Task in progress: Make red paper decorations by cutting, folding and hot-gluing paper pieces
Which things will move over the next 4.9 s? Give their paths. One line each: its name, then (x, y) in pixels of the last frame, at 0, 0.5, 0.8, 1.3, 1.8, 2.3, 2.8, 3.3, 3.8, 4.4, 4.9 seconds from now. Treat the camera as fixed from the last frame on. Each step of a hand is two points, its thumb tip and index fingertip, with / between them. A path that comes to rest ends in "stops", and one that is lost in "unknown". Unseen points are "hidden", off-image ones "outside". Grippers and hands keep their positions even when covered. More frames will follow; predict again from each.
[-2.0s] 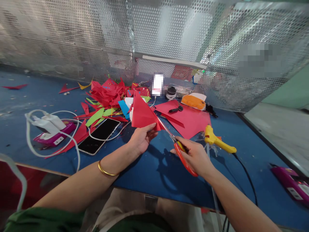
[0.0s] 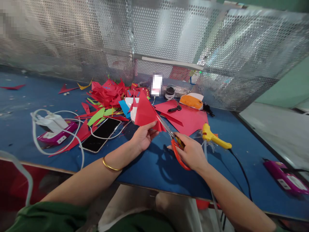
folded red paper: (146, 113) (147, 113) (146, 113) (141, 108) (144, 109) (144, 109) (147, 112) (147, 111) (150, 112) stops
red and yellow scissors: (175, 140) (175, 141) (177, 139) (172, 127) (169, 117) (176, 120) stops
left hand: (156, 122)/(154, 122) (156, 123)/(155, 122) (156, 123)/(155, 122) (151, 116)/(147, 116) (153, 117)/(151, 117) (151, 117)/(149, 118) (153, 118)/(151, 119) (152, 118)/(152, 119) (156, 119)/(154, 119) (155, 120)/(155, 120) (157, 120)/(157, 120)
right hand: (171, 143)/(172, 135) (170, 143)/(169, 138) (172, 141)/(172, 136) (171, 130)/(172, 125) (170, 122)/(170, 120) (161, 139)/(161, 135) stops

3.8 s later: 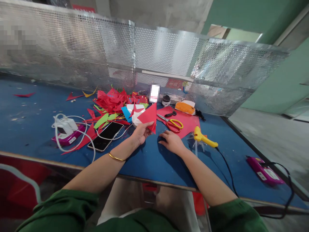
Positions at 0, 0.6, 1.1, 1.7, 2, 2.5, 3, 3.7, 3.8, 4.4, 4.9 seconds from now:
folded red paper: (149, 116) (150, 116) (151, 116) (152, 116) (151, 115) (154, 116) (154, 117) (156, 122) (159, 123) (160, 141) (165, 130)
left hand: (154, 122)/(152, 122) (154, 122)/(154, 123) (155, 123)/(155, 123) (156, 123)/(155, 123) (156, 123)/(154, 123) (159, 124)/(157, 124) (160, 125)/(157, 125) (156, 123)/(155, 122) (156, 124)/(156, 123) (164, 132)/(164, 133) (169, 138)/(167, 136)
right hand: (160, 142)/(159, 136) (160, 142)/(159, 136) (160, 142)/(159, 137) (160, 142)/(159, 137) (160, 142)/(159, 137) (160, 142)/(159, 137) (165, 131)/(161, 134) (161, 149)/(163, 152) (167, 148)/(168, 150) (177, 136)/(173, 134) (172, 145)/(175, 148)

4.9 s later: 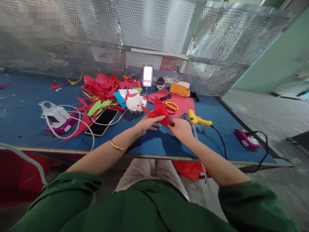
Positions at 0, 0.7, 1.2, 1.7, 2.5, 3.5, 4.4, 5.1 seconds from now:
folded red paper: (160, 111) (160, 125) (162, 127) (156, 109) (153, 120) (158, 130) (157, 127) (156, 128)
left hand: (164, 118)/(162, 117) (149, 123)/(147, 105) (157, 136)/(161, 131) (151, 109)/(155, 109) (161, 124)/(163, 121) (150, 136)/(154, 135) (150, 132)/(149, 135) (150, 132)/(147, 135)
right hand: (167, 125)/(169, 128) (165, 130)/(166, 135) (164, 129)/(165, 135) (160, 125)/(163, 109) (163, 124)/(158, 116) (168, 137)/(162, 131) (163, 132)/(165, 136) (161, 133)/(167, 136)

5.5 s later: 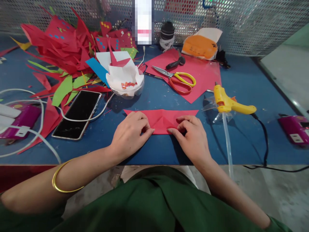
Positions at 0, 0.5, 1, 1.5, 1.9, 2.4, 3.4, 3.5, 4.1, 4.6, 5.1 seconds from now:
folded red paper: (161, 121) (161, 121) (162, 121) (161, 121) (161, 121) (167, 122) (158, 125) (159, 125) (155, 109) (151, 101) (149, 100)
left hand: (151, 128)/(146, 134) (152, 128)/(147, 133) (153, 129)/(146, 134) (153, 129)/(146, 134) (153, 129)/(153, 126) (156, 136)/(168, 132) (149, 155)/(148, 133) (151, 139)/(149, 131) (163, 108)/(161, 105) (157, 101)/(155, 98) (156, 106)/(154, 103)
right hand: (169, 128)/(178, 133) (169, 129)/(178, 134) (171, 128)/(178, 134) (170, 128)/(178, 134) (170, 128)/(178, 134) (183, 128)/(182, 114) (171, 143)/(168, 128) (171, 138)/(166, 128) (176, 109)/(165, 102) (156, 102)/(165, 102) (168, 85)/(169, 86)

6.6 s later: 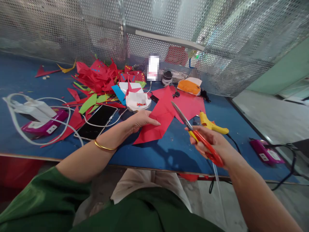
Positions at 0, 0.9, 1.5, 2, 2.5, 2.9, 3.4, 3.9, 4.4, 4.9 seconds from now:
folded red paper: (159, 119) (162, 122) (161, 123) (162, 122) (162, 122) (162, 123) (162, 122) (162, 122) (162, 122) (154, 126)
red and yellow scissors: (195, 132) (191, 142) (189, 143) (190, 144) (190, 144) (190, 144) (190, 144) (190, 145) (191, 145) (182, 128)
right hand: (193, 143)/(188, 130) (198, 151)/(187, 151) (194, 151)/(183, 148) (190, 152)/(182, 145) (188, 151)/(181, 144) (188, 152)/(180, 144) (188, 153)/(181, 145) (188, 155)/(181, 146) (187, 156)/(180, 145) unknown

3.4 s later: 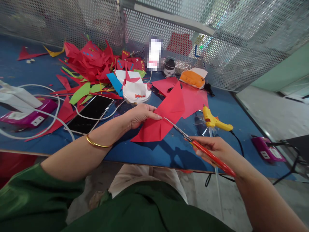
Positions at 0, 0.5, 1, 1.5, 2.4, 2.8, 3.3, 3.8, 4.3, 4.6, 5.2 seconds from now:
folded red paper: (162, 117) (162, 117) (163, 117) (153, 120) (151, 125) (153, 129) (152, 135) stops
red and yellow scissors: (192, 141) (192, 142) (192, 142) (184, 124) (173, 101) (177, 101) stops
left hand: (166, 120)/(163, 116) (165, 120)/(163, 116) (165, 121)/(160, 117) (158, 114)/(158, 110) (157, 121)/(158, 117) (163, 126)/(162, 120) (148, 124)/(150, 121) (156, 135)/(157, 132) (158, 132)/(157, 131) (158, 129)/(155, 132) (159, 129)/(155, 131)

